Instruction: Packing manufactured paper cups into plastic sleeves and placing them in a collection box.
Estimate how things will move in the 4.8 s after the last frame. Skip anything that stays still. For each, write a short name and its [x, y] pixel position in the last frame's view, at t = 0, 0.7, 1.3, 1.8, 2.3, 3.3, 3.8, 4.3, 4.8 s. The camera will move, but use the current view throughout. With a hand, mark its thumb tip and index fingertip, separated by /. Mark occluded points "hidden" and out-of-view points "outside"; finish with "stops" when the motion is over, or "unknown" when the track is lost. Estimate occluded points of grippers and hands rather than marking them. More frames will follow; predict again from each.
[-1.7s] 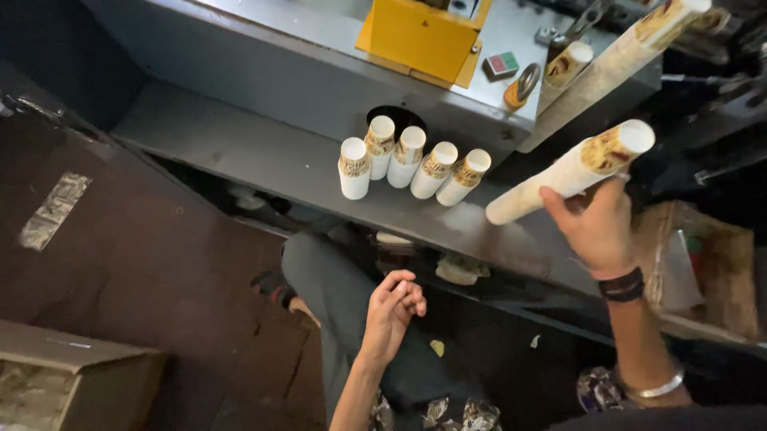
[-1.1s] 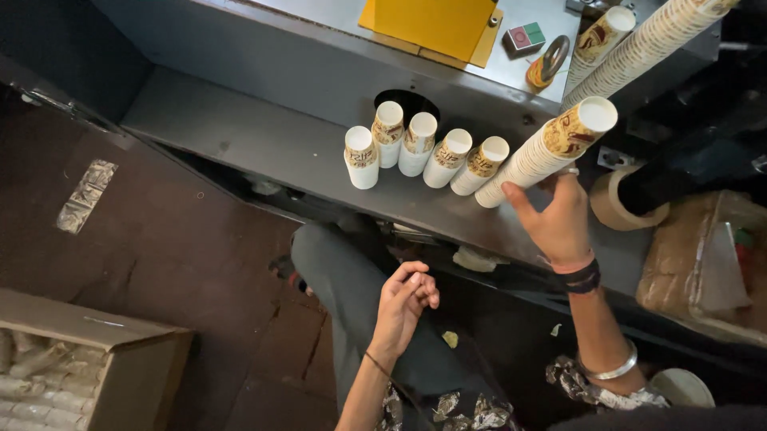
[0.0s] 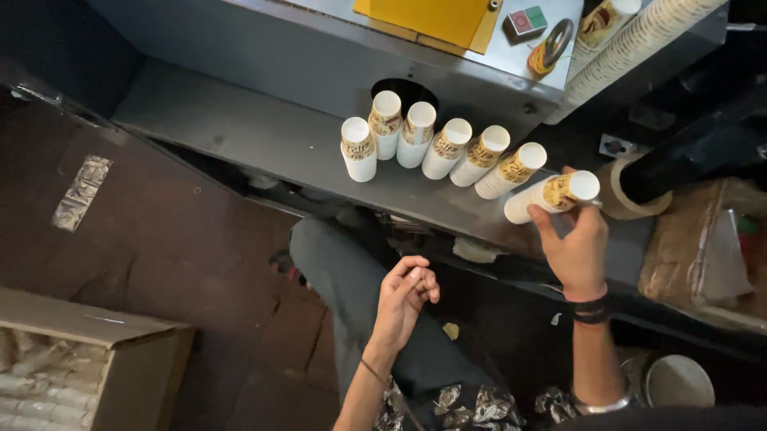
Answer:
stack of printed paper cups: [551, 198] [553, 183] [542, 189] [538, 196] [465, 203] [419, 180] stops
stack of printed paper cups: [512, 170] [512, 170] [512, 170] [512, 170] [437, 183] [385, 166] stops
short stack of paper cups: hidden hidden [579, 167] [570, 167] [570, 167] [674, 87] outside hidden hidden
tall stack of printed paper cups: [635, 54] [635, 54] [635, 54] [635, 54] [635, 54] [635, 54] [688, 26] [604, 123] [584, 125]
right hand: [532, 208]/[565, 172] [551, 192]/[578, 156] [563, 189]/[595, 158] [526, 205]/[548, 158] [440, 222]/[464, 199] [639, 91]/[695, 65] [634, 37]/[754, 7] [531, 183]/[550, 156] [514, 175]/[544, 142]

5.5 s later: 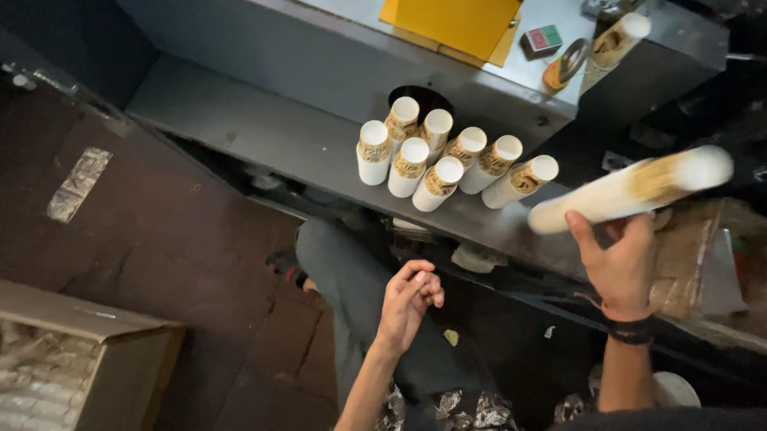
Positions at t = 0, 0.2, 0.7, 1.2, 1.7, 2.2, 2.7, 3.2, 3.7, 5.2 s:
tall stack of printed paper cups: [629, 190] [562, 213] [489, 182] [511, 168] [560, 174] [571, 206] [588, 168] stops
left hand: [422, 274]/[431, 269] [422, 273]/[431, 270] [421, 274]/[430, 269] [420, 273]/[429, 271] [418, 273]/[427, 269] [418, 276]/[427, 271] [419, 268]/[427, 260] [426, 261]/[437, 256] [416, 268]/[428, 261] [431, 262]/[465, 260]
right hand: [572, 216]/[609, 188] [526, 233]/[556, 198] [466, 207]/[489, 186] [477, 197]/[497, 176] [509, 193]/[552, 151] [536, 220]/[561, 211] [666, 177]/[755, 133] unknown

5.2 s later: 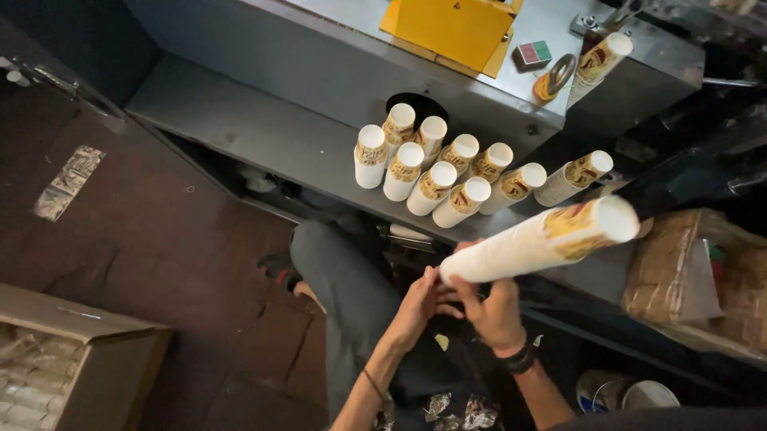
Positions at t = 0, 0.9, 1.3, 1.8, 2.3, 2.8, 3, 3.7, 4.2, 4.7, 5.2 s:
tall stack of printed paper cups: [574, 178] [574, 178] [574, 178] [574, 178] [574, 178] [574, 178] [574, 178] [574, 178] [575, 222] [527, 243] [528, 238]
tall stack of printed paper cups: [539, 239] [535, 196] [599, 200] [530, 235] [528, 227] [509, 236] [509, 236] [509, 236] [541, 202] [548, 205] [548, 205]
left hand: [427, 267]/[461, 266] [441, 277]/[458, 268] [442, 277]/[456, 270] [444, 278]/[458, 272] [443, 279]/[456, 272] [445, 279]/[457, 273] [446, 280]/[457, 272] [484, 285]/[479, 247] [522, 269]/[507, 230] [467, 290]/[471, 271] [459, 289]/[466, 275]
right hand: [453, 278]/[466, 253] [488, 224]/[508, 209] [516, 218]/[545, 187] [509, 246]/[534, 236] [515, 238]/[544, 213] [536, 236]/[577, 202] [542, 234]/[584, 202] [601, 186]/[656, 169] [558, 231]/[591, 214] [520, 254]/[546, 223] [525, 247]/[550, 217]

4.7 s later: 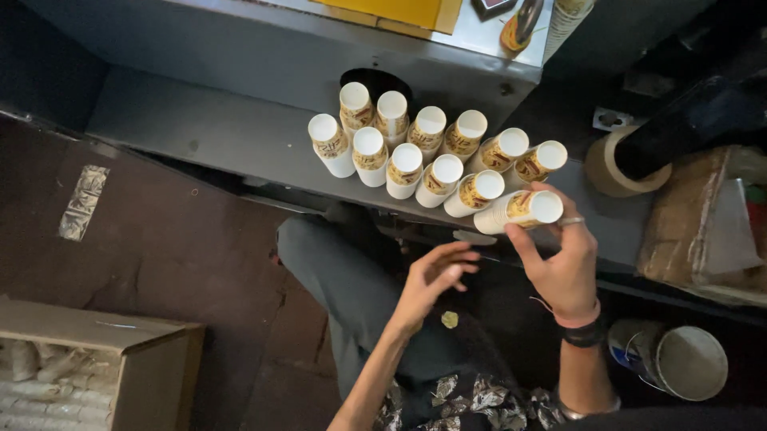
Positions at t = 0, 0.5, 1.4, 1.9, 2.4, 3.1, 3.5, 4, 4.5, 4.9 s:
tall stack of printed paper cups: [519, 212] [517, 207] [509, 213] [509, 213] [568, 208] [542, 224] [568, 223] [513, 210] stops
bunch of clear plastic sleeves: [730, 227] [730, 227] [730, 227] [730, 227] [730, 227] [730, 227] [730, 227] [730, 227] [734, 219] [731, 206]
short stack of paper cups: hidden hidden [567, 200] [549, 135] stops
left hand: [459, 268]/[467, 244] [453, 267]/[461, 248] [454, 265]/[461, 251] [452, 265]/[459, 251] [451, 265]/[457, 251] [451, 261]/[458, 248] [452, 263]/[459, 250] [451, 261]/[457, 247] [457, 271]/[451, 228] [458, 269]/[457, 232]
right hand: [510, 226]/[538, 187] [513, 219]/[540, 181] [542, 216]/[565, 196] [517, 228]/[552, 197] [546, 220]/[572, 191] [520, 230]/[541, 220] [533, 229]/[564, 202] [494, 230]/[522, 218] [717, 243]/[741, 234] [733, 239]/[735, 220]

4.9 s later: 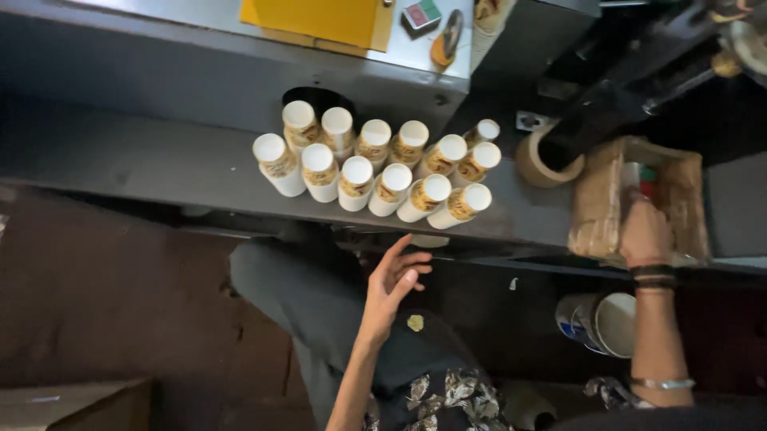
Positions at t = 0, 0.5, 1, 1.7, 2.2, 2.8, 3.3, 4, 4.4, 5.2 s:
bunch of clear plastic sleeves: [633, 186] [643, 187] [655, 216] [367, 299] [384, 306] [372, 324] [362, 330] [364, 322] [371, 338] [371, 351]
left hand: [415, 271]/[410, 237] [414, 272]/[417, 248] [411, 276]/[416, 257] [380, 321]/[364, 298] [378, 341]/[369, 331] [385, 329]/[371, 316] [373, 325]/[368, 315] [379, 328]/[329, 296] [377, 340]/[376, 329] [382, 347]/[381, 343]
right hand: [640, 213]/[638, 197] [648, 200]/[646, 194] [692, 213]/[671, 236] [379, 317]/[372, 283] [393, 293]/[384, 291] [404, 288]/[370, 290] [379, 300]/[372, 277] [383, 316]/[378, 302] [375, 307]/[370, 283] [391, 278]/[390, 276]

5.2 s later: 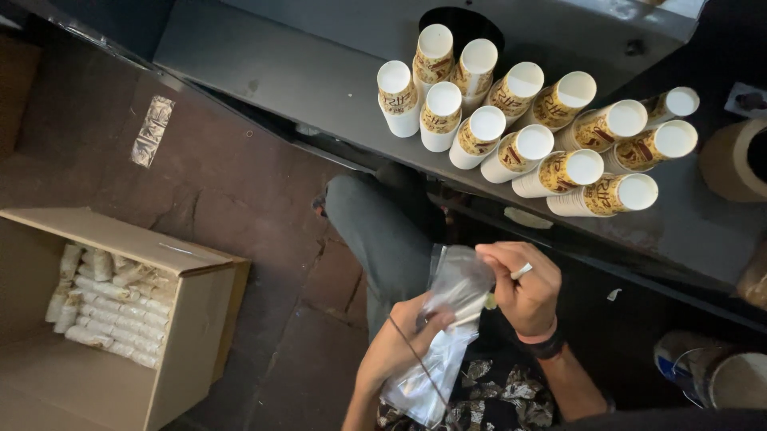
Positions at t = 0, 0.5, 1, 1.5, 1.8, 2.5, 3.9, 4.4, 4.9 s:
tall stack of printed paper cups: [603, 195] [603, 195] [603, 195] [603, 195] [603, 195] [603, 195] [603, 195] [603, 195] [483, 292]
bunch of clear plastic sleeves: [443, 326] [440, 331] [441, 275] [390, 274] [364, 286] [443, 308] [493, 330] [521, 205] [466, 224]
left hand: [453, 315]/[452, 309] [452, 326]/[456, 312] [375, 298]/[376, 290] [388, 272]/[384, 245] [370, 266]/[377, 262] [452, 329]/[446, 310] [480, 349]/[485, 343] [597, 220]/[594, 215] [503, 248]/[506, 253]
right hand: [486, 251]/[485, 248] [473, 296]/[480, 287] [502, 259]/[502, 253] [456, 304]/[458, 301] [461, 336]/[445, 289] [485, 253]/[484, 249] [478, 355]/[463, 336] [663, 190]/[670, 186] [536, 254]/[534, 251]

